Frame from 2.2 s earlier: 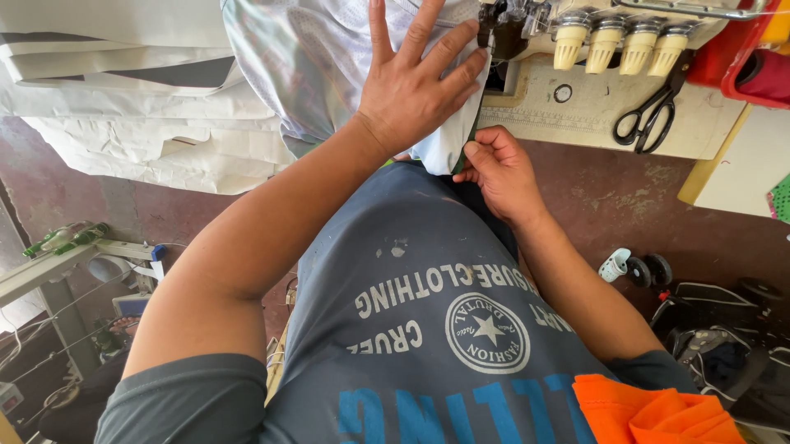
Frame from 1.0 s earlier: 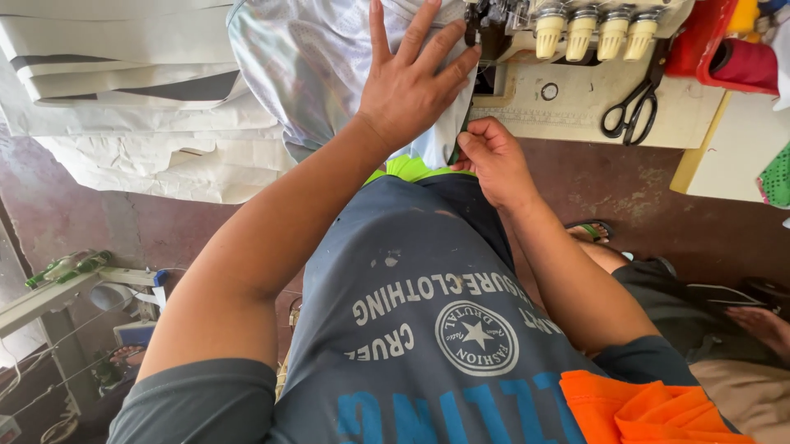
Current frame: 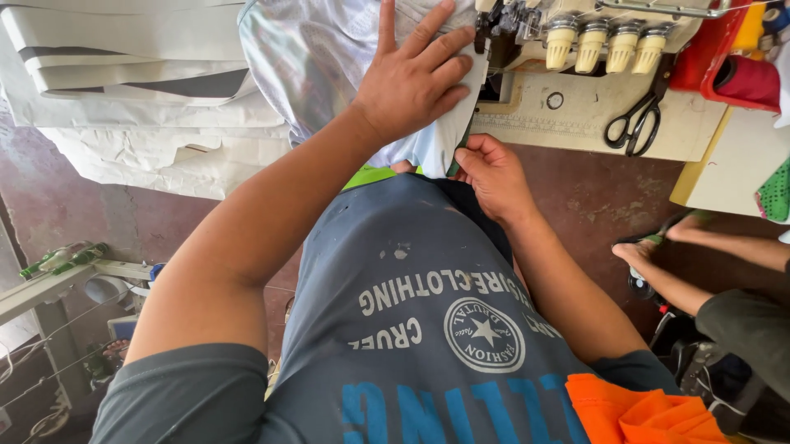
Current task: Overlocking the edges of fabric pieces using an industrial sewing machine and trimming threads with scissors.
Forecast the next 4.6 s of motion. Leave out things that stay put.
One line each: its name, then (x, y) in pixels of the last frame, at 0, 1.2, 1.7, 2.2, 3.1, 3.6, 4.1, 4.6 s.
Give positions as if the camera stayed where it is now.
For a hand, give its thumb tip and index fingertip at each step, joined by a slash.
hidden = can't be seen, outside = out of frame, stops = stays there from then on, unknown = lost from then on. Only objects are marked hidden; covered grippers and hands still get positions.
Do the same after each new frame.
white and green jersey fabric: (343, 64) (337, 54) (385, 83) (359, 86) (387, 159) (397, 159) (393, 151) (389, 145)
left hand: (470, 83)/(460, 65) (460, 58)/(452, 18) (317, 58)/(331, 29) (399, 141)/(379, 127) (422, 205)/(415, 201) (426, 213)/(437, 222) (426, 210)/(430, 214) (419, 210)/(434, 199)
right hand: (458, 151)/(460, 151) (461, 136)/(465, 137) (448, 171)/(442, 160) (428, 176)/(421, 166) (442, 185)/(444, 188) (451, 185)/(451, 193) (454, 181)/(444, 185) (454, 174)/(444, 178)

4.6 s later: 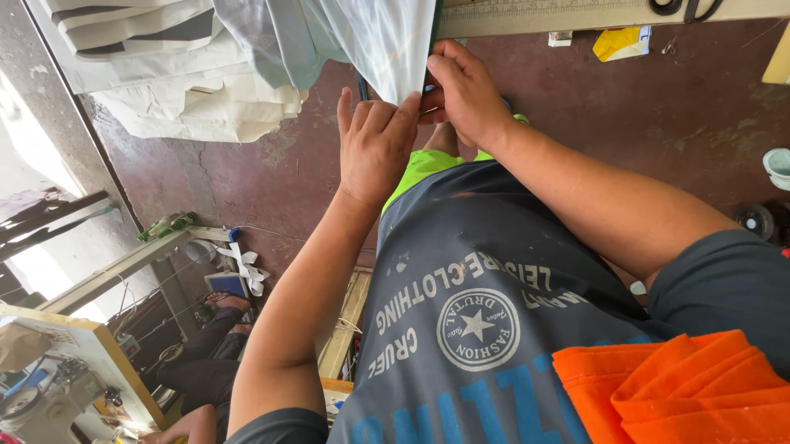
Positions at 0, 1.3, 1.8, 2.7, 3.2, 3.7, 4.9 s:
white and green jersey fabric: (352, 35) outside outside outside outside outside outside
left hand: (404, 115)/(414, 96) (434, 21)/(454, 16) (428, 11)/outside (432, 12)/outside outside outside outside
right hand: (432, 61)/(421, 68) (436, 62)/(446, 74) (448, 47)/(454, 56) (445, 40)/(441, 38) (445, 41)/(444, 21) (442, 36)/(440, 11) (443, 22)/(434, 26)

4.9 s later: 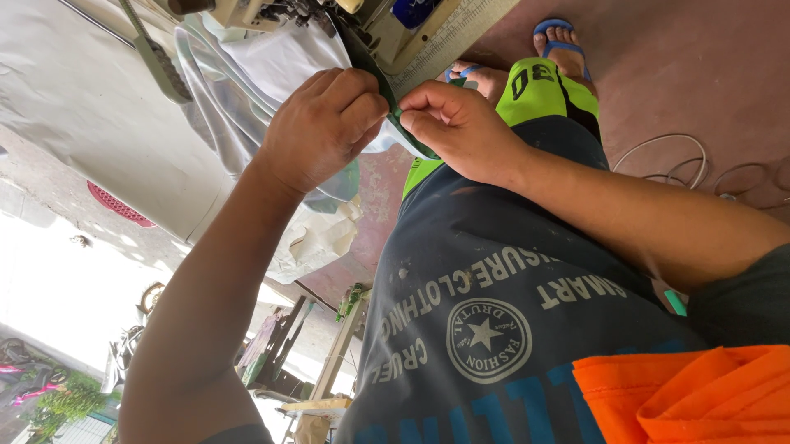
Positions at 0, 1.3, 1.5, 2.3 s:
white and green jersey fabric: (269, 84) (255, 89) (252, 89) (240, 95)
left hand: (382, 105)/(378, 108) (386, 112)/(385, 97) (387, 107)/(379, 98) (376, 97)/(367, 97)

